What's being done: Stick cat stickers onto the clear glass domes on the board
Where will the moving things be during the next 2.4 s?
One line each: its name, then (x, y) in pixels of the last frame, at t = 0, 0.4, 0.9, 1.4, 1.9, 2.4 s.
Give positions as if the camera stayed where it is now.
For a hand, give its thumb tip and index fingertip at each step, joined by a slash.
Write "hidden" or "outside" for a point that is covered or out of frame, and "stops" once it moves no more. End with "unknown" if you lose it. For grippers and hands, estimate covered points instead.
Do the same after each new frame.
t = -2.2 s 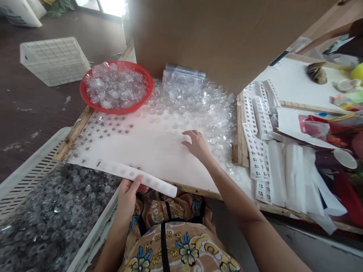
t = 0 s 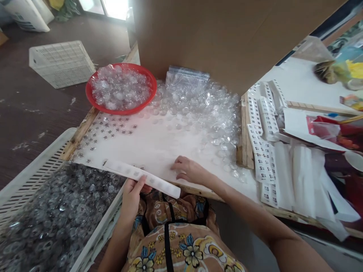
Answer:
white strip of cat stickers: (142, 178) (142, 178) (142, 180) (145, 178) (128, 190) (118, 194)
left hand: (145, 176)/(145, 179) (145, 177)/(145, 180) (146, 179)/(146, 181) (147, 177)/(148, 181) (149, 184)/(150, 182) (155, 184)/(154, 180)
right hand: (176, 171)/(172, 167) (178, 165)/(174, 165) (180, 163)/(174, 165) (170, 166)/(166, 163) (152, 187)/(150, 177) (158, 184)/(160, 184)

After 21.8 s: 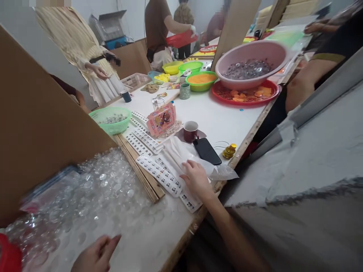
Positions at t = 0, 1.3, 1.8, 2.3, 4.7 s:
black smartphone: (207, 151) (191, 158) (181, 164) (155, 160) (147, 199)
left hand: (126, 226)/(122, 239) (192, 147)/(185, 149) (175, 150)/(171, 153) (144, 147)/(149, 152) (149, 176)/(151, 178)
right hand: (184, 171)/(183, 163) (201, 166)/(200, 161) (194, 171)/(196, 174) (204, 139)/(201, 140) (167, 253)/(156, 228)

